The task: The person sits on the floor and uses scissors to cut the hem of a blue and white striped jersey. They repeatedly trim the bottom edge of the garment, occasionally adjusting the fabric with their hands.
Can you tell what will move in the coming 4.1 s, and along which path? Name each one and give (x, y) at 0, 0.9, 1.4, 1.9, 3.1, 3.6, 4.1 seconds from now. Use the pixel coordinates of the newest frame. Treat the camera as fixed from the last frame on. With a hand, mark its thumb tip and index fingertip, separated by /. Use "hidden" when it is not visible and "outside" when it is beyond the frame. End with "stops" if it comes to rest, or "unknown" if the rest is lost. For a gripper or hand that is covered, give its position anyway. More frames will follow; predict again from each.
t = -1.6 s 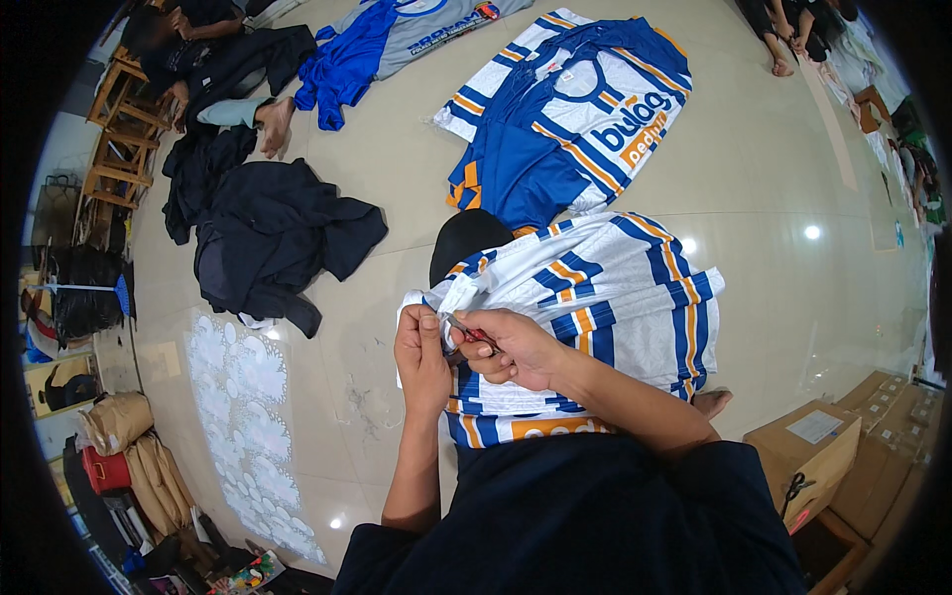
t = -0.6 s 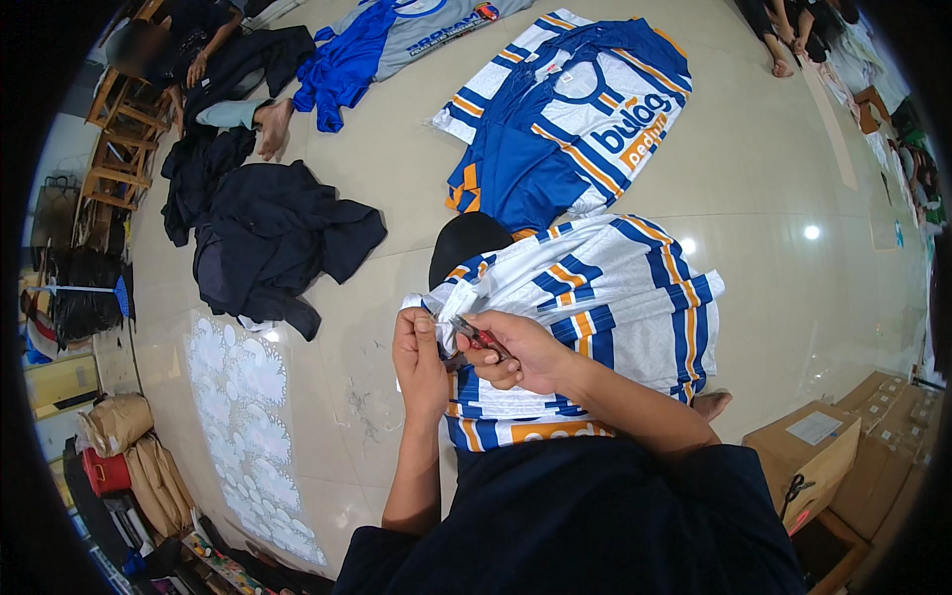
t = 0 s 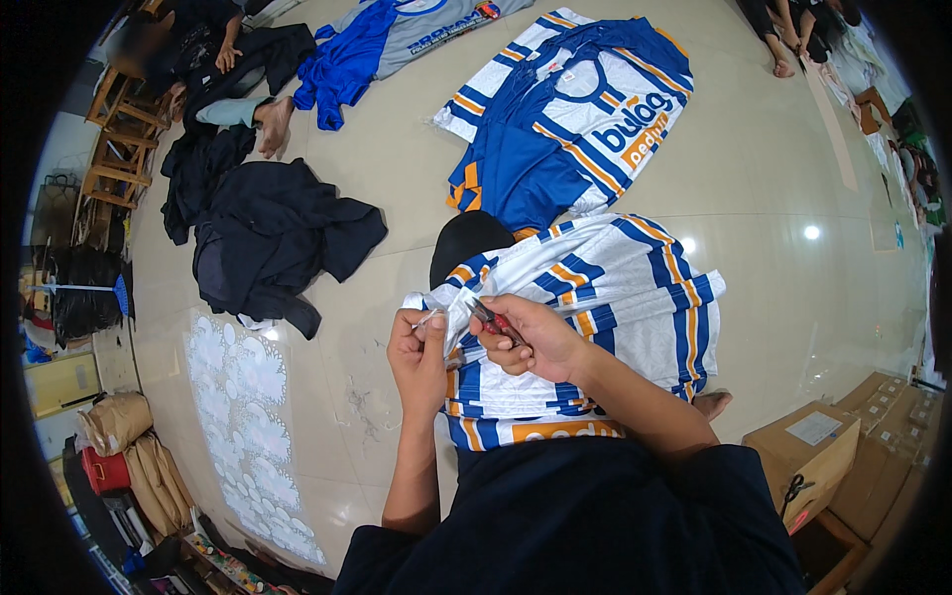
red-handled thread snips: (495, 318) (478, 333) (480, 334) (504, 316) (526, 290) (529, 290) (534, 293)
left hand: (435, 316)/(437, 320) (434, 317)/(436, 319) (438, 317)/(440, 321) (431, 311)/(442, 316) (477, 328)/(471, 331) (483, 321)/(474, 303) (463, 314)/(462, 313)
right hand: (489, 301)/(476, 332) (472, 314)/(462, 344) (470, 313)/(467, 342) (467, 327)/(489, 306) (497, 299)/(506, 281) stops

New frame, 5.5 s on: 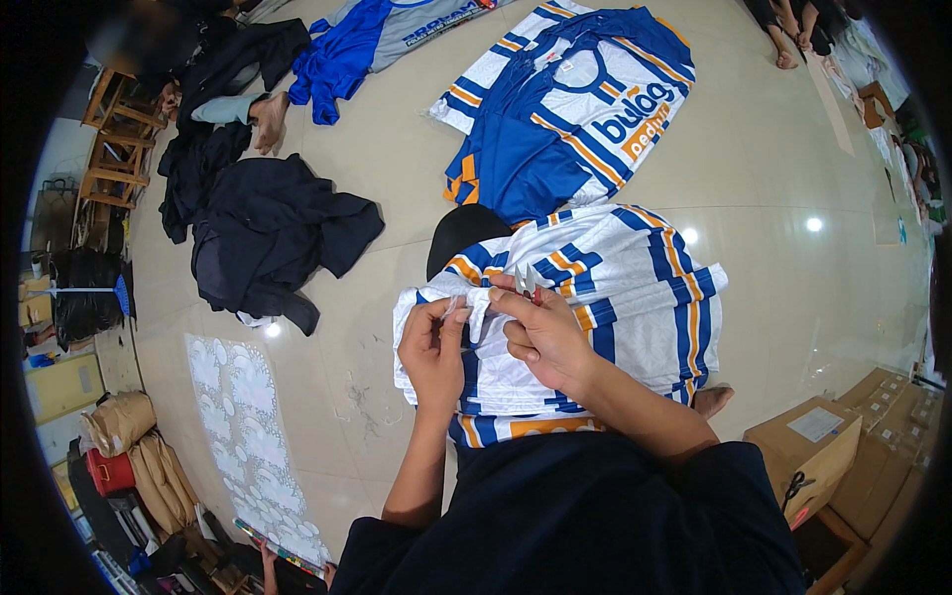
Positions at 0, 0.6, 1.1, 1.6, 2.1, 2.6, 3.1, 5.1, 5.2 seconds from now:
red-handled thread snips: (531, 290) (528, 291) (525, 295) (535, 287) (518, 325) (502, 325) stops
left hand: (459, 310)/(458, 307) (473, 312)/(470, 310) (465, 312)/(467, 312) (460, 310)/(462, 311) (454, 311)/(458, 310) (466, 324)/(468, 319) (470, 325)/(473, 319) (471, 336)/(472, 335) (472, 336)/(473, 335)
right hand: (496, 297)/(494, 283) (494, 298)/(495, 283) (486, 306)/(497, 277) (493, 300)/(507, 267) (514, 296)/(494, 330) (494, 297)/(483, 336) (495, 296)/(491, 330) stops

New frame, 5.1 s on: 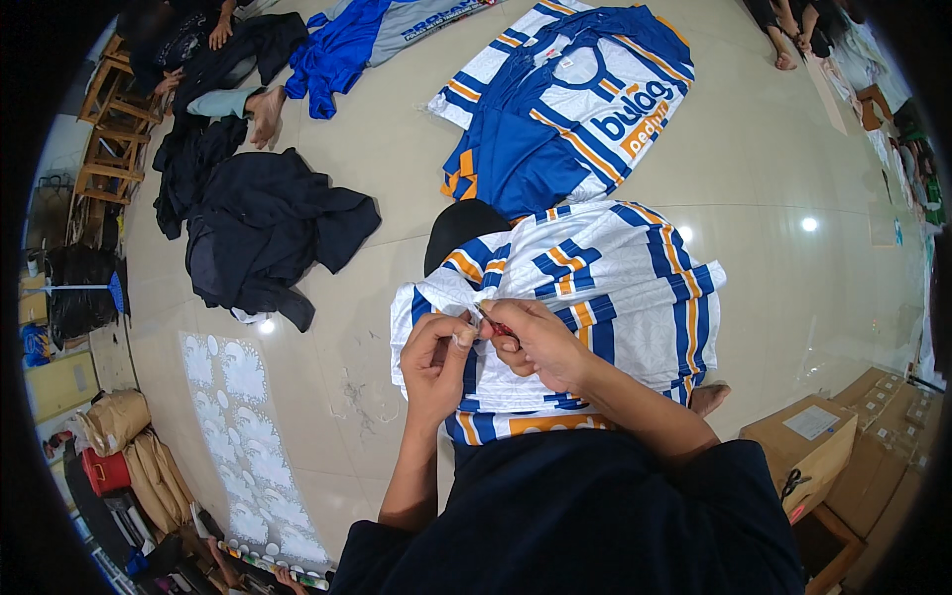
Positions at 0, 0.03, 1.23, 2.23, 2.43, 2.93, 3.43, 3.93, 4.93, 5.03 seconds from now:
red-handled thread snips: (497, 324) (498, 326) (524, 315) (503, 315) (539, 291) (525, 282) (529, 282) (526, 287) (521, 295) (520, 297)
stack of blue, white and orange striped jerseys: (573, 312) (573, 312) (578, 313) (573, 314) (523, 337) (586, 312) (585, 311) stops
left hand: (470, 332)/(471, 332) (471, 333)/(471, 332) (439, 320)/(445, 319) (419, 324)/(423, 323) (332, 348)/(339, 348) (363, 360)/(346, 347) (488, 304)/(469, 285) (480, 309)/(470, 291) (457, 302)/(460, 299) (456, 301)/(461, 299)
right hand: (490, 304)/(492, 334) (490, 303)/(493, 334) (524, 288)/(501, 315) (502, 296)/(497, 324) (505, 291)/(509, 300) (499, 281)/(503, 292) (495, 289)/(499, 291) (488, 292)/(496, 277) (489, 299)/(497, 278) (489, 301)/(496, 282)

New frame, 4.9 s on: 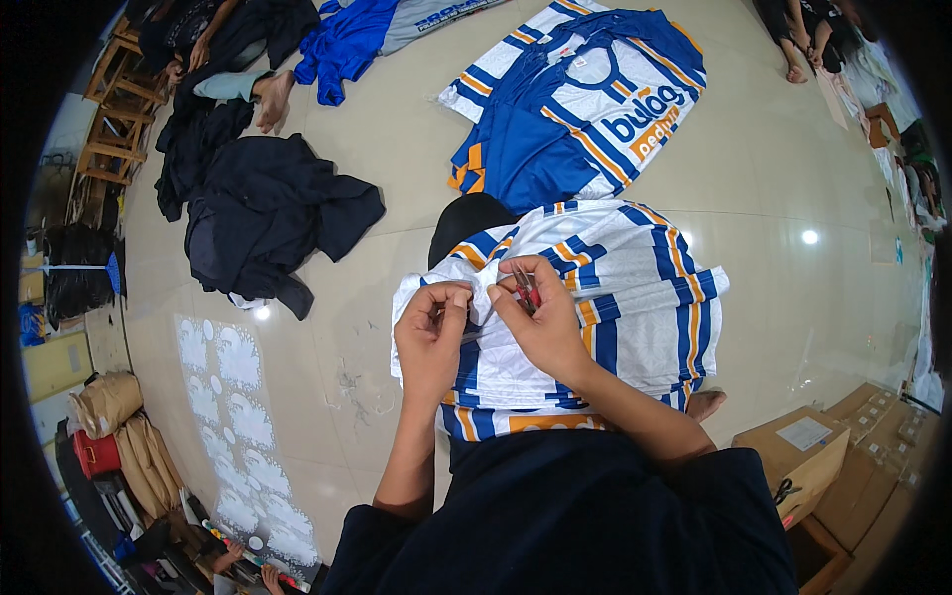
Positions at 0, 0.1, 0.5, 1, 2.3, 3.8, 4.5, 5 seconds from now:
red-handled thread snips: (527, 292) (526, 293) (537, 299) (517, 310) (527, 288) (505, 304) hidden hidden
stack of blue, white and orange striped jerseys: (583, 312) (584, 313) (594, 312) (583, 310) (583, 311) (582, 311) (556, 319) (573, 317)
left hand: (461, 295)/(465, 293) (461, 295)/(466, 293) (467, 287)/(457, 274) (483, 293)/(478, 284) (482, 296)/(479, 286) (480, 292)/(478, 290) (312, 375)/(311, 375) (492, 298)/(473, 265)
right hand: (494, 295)/(503, 273) (494, 296)/(502, 277) (533, 274)/(520, 285) (518, 285)/(505, 308) (499, 290)/(503, 303) (503, 291)/(509, 298) (621, 230)/(597, 242) (667, 199)/(686, 203)

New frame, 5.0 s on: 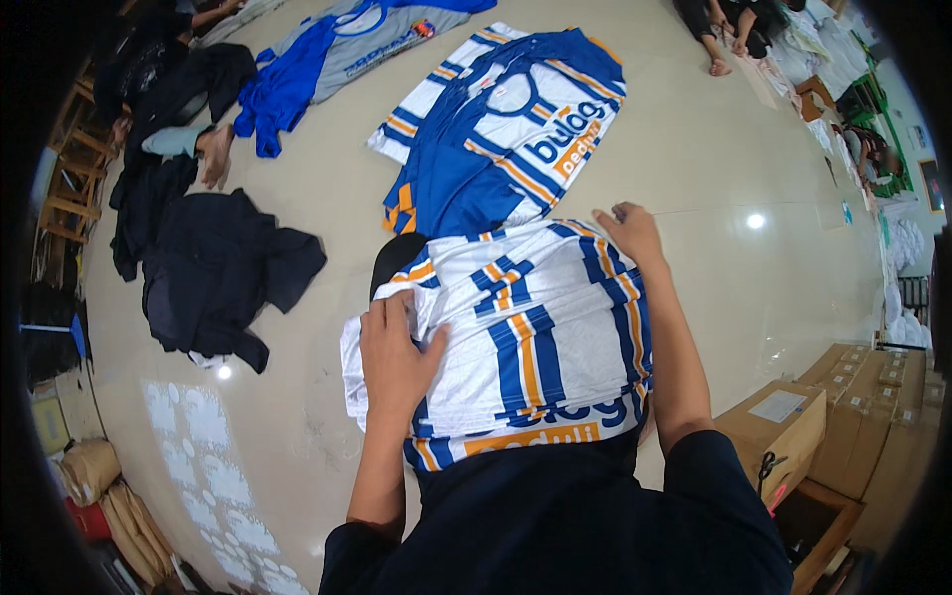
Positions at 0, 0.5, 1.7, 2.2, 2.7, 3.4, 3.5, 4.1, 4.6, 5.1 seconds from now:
red-handled thread snips: hidden (656, 230) hidden hidden (684, 333) hidden hidden hidden hidden hidden
stack of blue, white and orange striped jerseys: (513, 339) (518, 328) (513, 359) (506, 351) (499, 334) (502, 335) (505, 335) (511, 351) (403, 84) (373, 39)
left hand: (433, 331)/(410, 301) (319, 361)/(321, 359) (409, 439)/(359, 359) (378, 365)/(356, 337) (325, 346)/(307, 336) (373, 399)/(382, 388) (366, 397)/(373, 383) (274, 396)/(288, 363) (195, 66)/(206, 68) (319, 115)/(325, 119)
right hand: (596, 212)/(617, 213) (634, 237)/(640, 234) (645, 389)/(648, 342) (667, 312)/(671, 295) (670, 314)/(677, 317) (646, 371)/(648, 370) (658, 368)/(665, 362) (758, 318)/(783, 300) outside (541, 24)/(557, 21)

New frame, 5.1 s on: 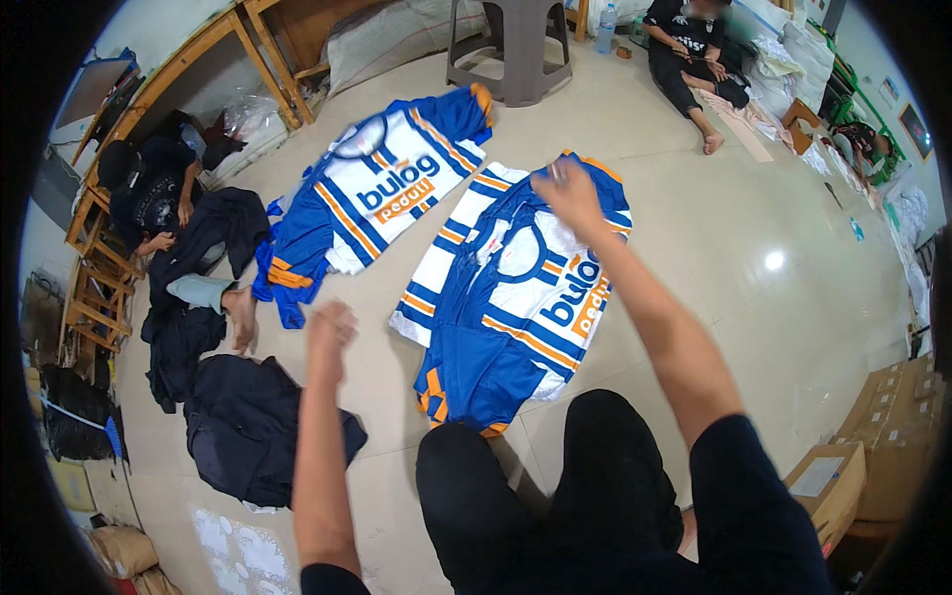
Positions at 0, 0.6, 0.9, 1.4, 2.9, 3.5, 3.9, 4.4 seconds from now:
red-handled thread snips: hidden hidden hidden hidden (704, 550) (545, 487) (524, 484) (532, 486)
stack of blue, white and orange striped jerseys: (513, 290) (516, 283) (516, 283) (524, 282) (552, 515) (541, 530) stops
left hand: (332, 305)/(339, 304) (535, 369)/(523, 378) (537, 375)/(532, 382) (532, 357)/(539, 363) (439, 592)/(446, 586) (502, 507)/(494, 494) (499, 505)/(491, 498) (491, 498)/(487, 497)
right hand: (534, 180)/(548, 168) (578, 318)/(591, 320) (584, 292)/(597, 296) (593, 253)/(602, 259) (687, 544)/(688, 553) (527, 498)/(538, 489) (503, 495)/(514, 498) (509, 495)/(513, 501)

